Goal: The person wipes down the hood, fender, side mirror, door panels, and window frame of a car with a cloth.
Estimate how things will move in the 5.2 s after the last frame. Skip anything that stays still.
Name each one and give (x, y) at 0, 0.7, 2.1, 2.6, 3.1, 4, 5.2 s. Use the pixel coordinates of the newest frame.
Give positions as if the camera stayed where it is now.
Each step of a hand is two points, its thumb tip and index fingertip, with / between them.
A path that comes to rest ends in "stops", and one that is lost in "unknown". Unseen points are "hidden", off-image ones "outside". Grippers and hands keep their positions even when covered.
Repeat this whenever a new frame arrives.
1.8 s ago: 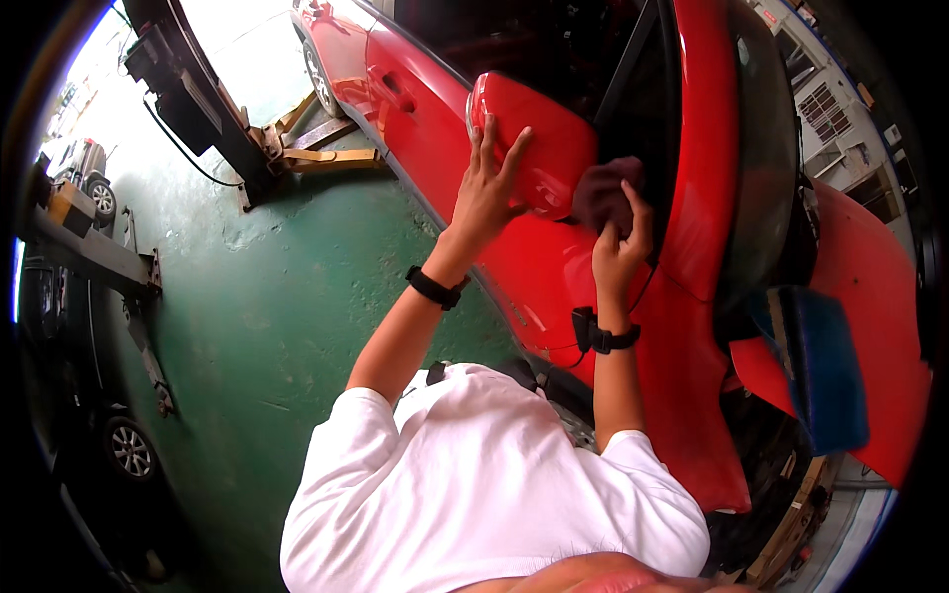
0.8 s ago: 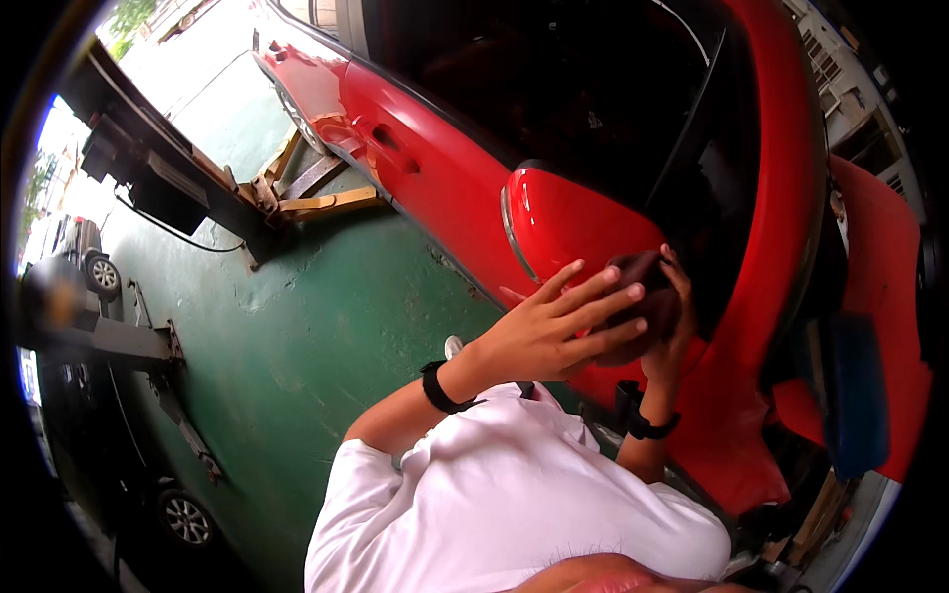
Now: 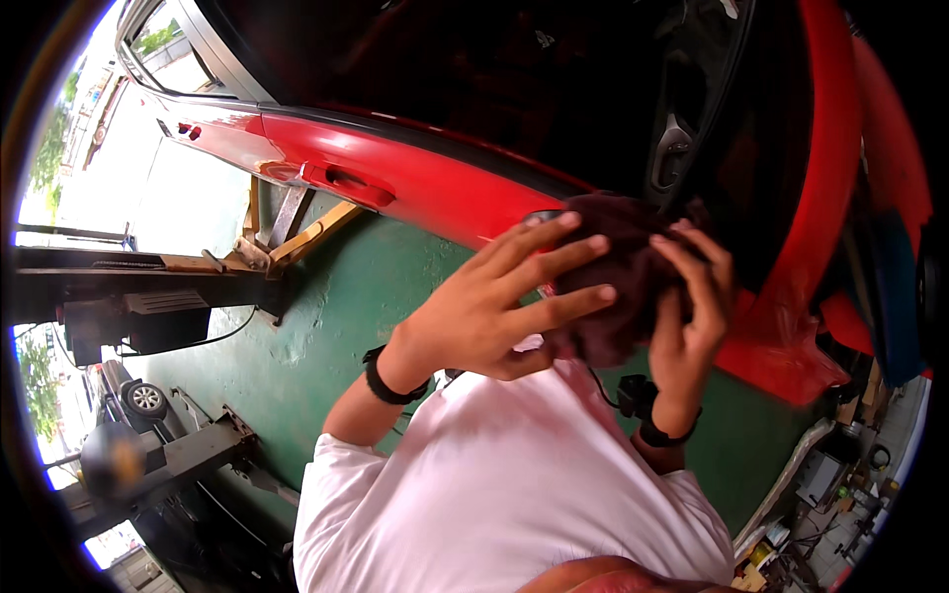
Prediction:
maroon cloth: (611, 277) (610, 267) (675, 396) (577, 333) (652, 367) (633, 251) (606, 234)
left hand: (551, 327)/(602, 294) (405, 204)/(410, 162) (398, 198)/(388, 148) (409, 196)/(393, 149) (411, 217)/(412, 165) (523, 341)/(568, 340) (551, 331)/(572, 316)
right hand: (675, 285)/(660, 241) (628, 302)/(655, 259) (668, 377)/(677, 354) (590, 346)/(609, 332) (660, 366)/(694, 366) (624, 295)/(687, 277) (615, 277)/(654, 225)

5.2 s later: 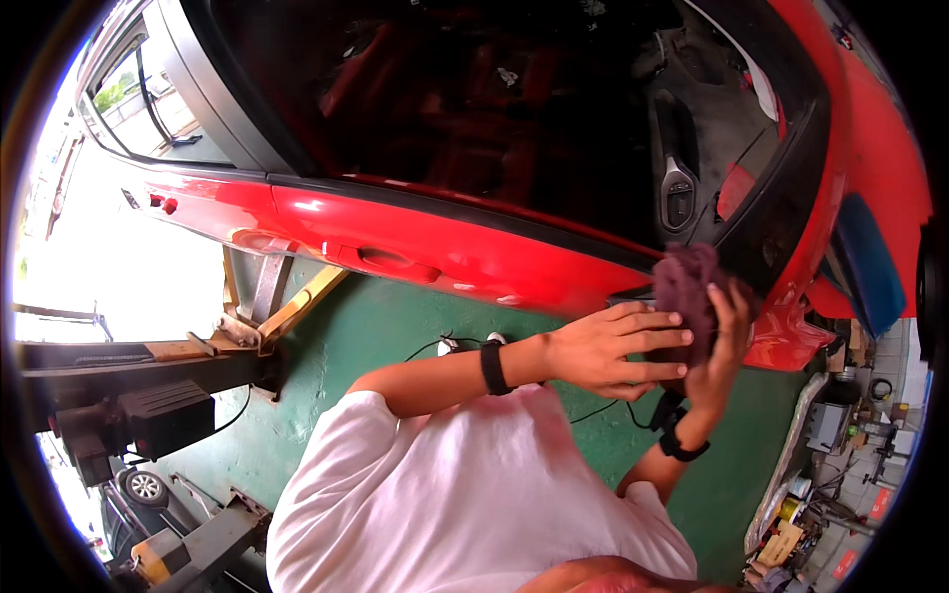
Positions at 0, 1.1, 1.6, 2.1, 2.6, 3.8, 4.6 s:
maroon cloth: (687, 301) (679, 372) (680, 354) (632, 363) (655, 365) (347, 195) (491, 226)
left hand: (650, 379)/(680, 369) (586, 318)/(579, 311) (579, 306)/(584, 288) (591, 317)/(602, 305) (600, 327)/(630, 336) (364, 232)/(356, 193) (486, 268)/(492, 230)
right hand: (698, 333)/(714, 287) (722, 392)/(745, 337) (737, 360)/(749, 321) (639, 376)/(682, 363) (709, 354)/(735, 311) (370, 196)/(368, 171) (507, 286)/(522, 253)

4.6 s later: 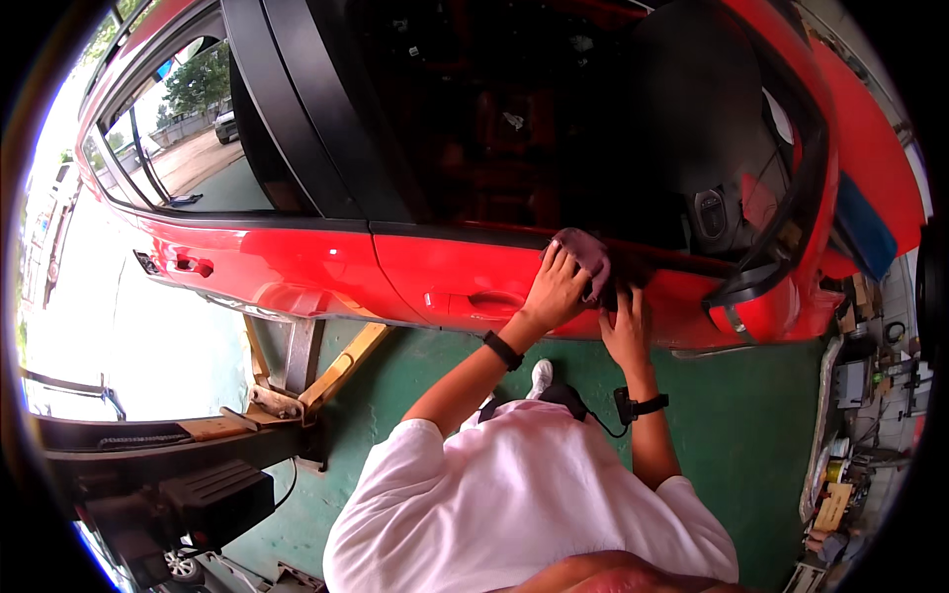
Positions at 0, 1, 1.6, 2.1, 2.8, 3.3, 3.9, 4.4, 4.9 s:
maroon cloth: (587, 261) (514, 325) (505, 355) (451, 342) (453, 327) (431, 320) (455, 326) (494, 320) (480, 324)
left hand: (587, 298)/(591, 264) (523, 344)/(515, 318) (496, 345)/(501, 336) (434, 330)/(450, 316) (430, 309)/(439, 306) (428, 317)/(410, 304) (453, 328)/(438, 312) (511, 324)/(507, 306) (484, 333)/(478, 314)
right hand: (605, 311)/(617, 279) (537, 330)/(534, 310) (526, 347)/(507, 321) (480, 326)/(470, 308) (508, 326)/(499, 325) (489, 343)/(467, 314) (491, 350)/(487, 336) (544, 348)/(522, 327) (523, 347)/(514, 330)

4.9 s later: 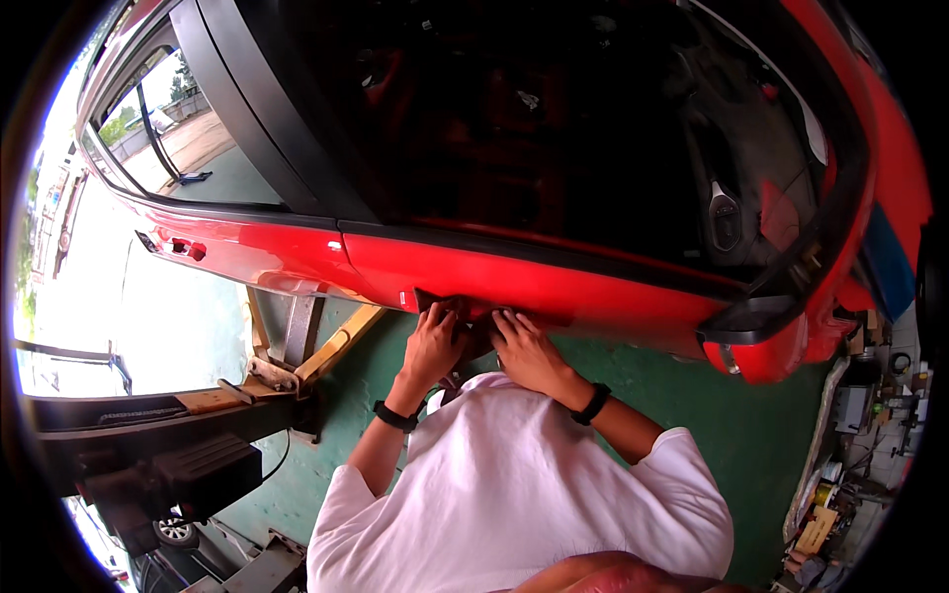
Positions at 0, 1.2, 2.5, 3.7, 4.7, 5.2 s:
maroon cloth: (460, 323) (409, 331) (540, 287) (451, 263) (381, 303) (267, 208)
left hand: (462, 333)/(459, 313) (401, 319)/(415, 304) (365, 209)/(316, 186) (386, 227)/(359, 190) (395, 311)/(370, 275) (282, 222)/(248, 203)
right hand: (503, 350)/(496, 331) (429, 351)/(420, 317) (547, 291)/(560, 270) (468, 268)/(470, 249) (365, 332)/(373, 295) (447, 323)/(463, 305)

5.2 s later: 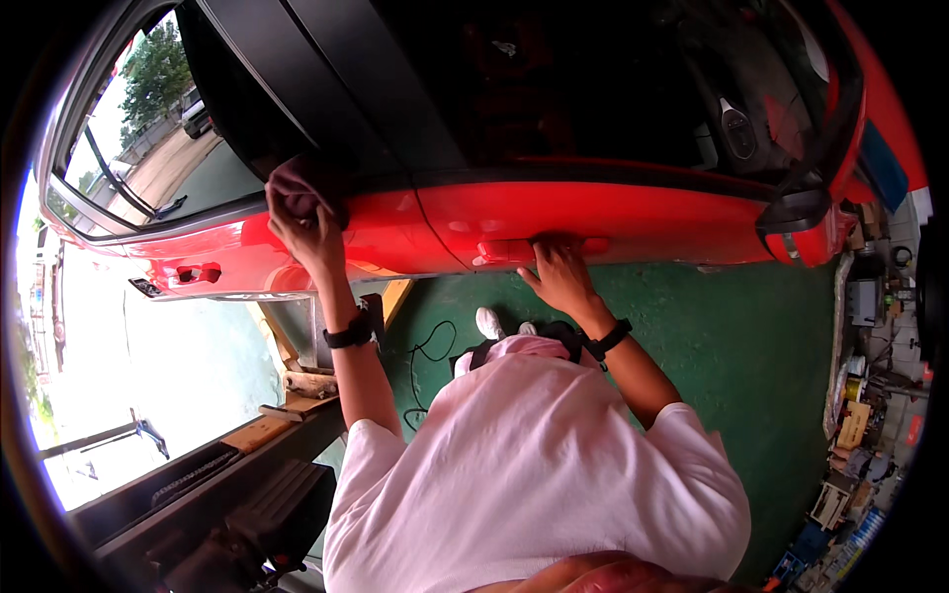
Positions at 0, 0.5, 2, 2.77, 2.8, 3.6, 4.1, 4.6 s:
maroon cloth: (301, 190) (433, 214) (414, 208) (342, 243) (344, 248) (380, 298) (453, 363) (497, 492)
red car front door: (615, 208) (615, 208) (618, 215) (616, 257) (619, 258) (639, 322) (642, 344) (675, 347)
left hand: (323, 201)/(277, 189) (430, 233)/(395, 198) (369, 189)/(397, 176) (366, 241)/(386, 199) (364, 251)/(384, 205) (390, 288)/(429, 278) (476, 356)/(508, 340) (546, 503)/(557, 490)
right hand: (523, 268)/(536, 246) (504, 259)/(533, 247) (507, 268)/(533, 255) (528, 325)/(547, 306) (529, 326)/(548, 308) (558, 405)/(569, 368) (572, 426)/(582, 397) (597, 434)/(606, 409)

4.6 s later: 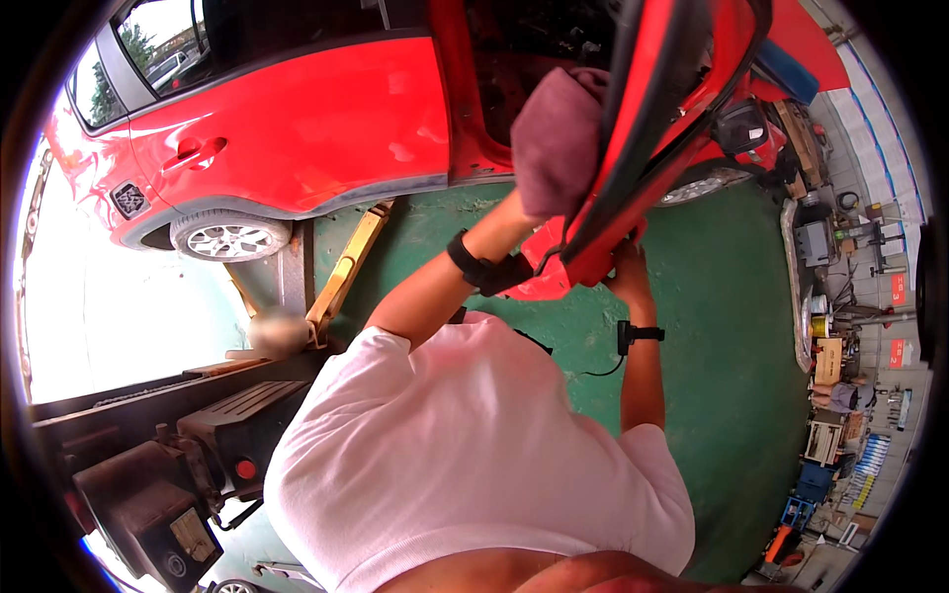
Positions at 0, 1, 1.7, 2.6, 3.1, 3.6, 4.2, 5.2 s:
maroon cloth: (559, 141) (646, 255) (605, 285) (604, 297) (623, 309) (548, 236) (659, 214) (756, 292)
red car front door: (645, 178) (599, 168) (621, 197) (626, 230) (625, 222) (630, 228) (636, 235) (639, 228)
left hand: (605, 105)/(608, 97) (644, 287)/(658, 224) (593, 290)/(630, 256) (602, 298)/(627, 278) (629, 297)/(654, 287) (543, 228)/(564, 225) (655, 212)/(662, 196) (738, 364)/(777, 282)
right hand: (597, 275)/(600, 243) (689, 289)/(748, 325) (710, 360)/(742, 394) (719, 386)/(749, 437) (724, 372)/(758, 416) (717, 378)/(754, 420) (716, 382)/(751, 422) (702, 398)/(730, 430)

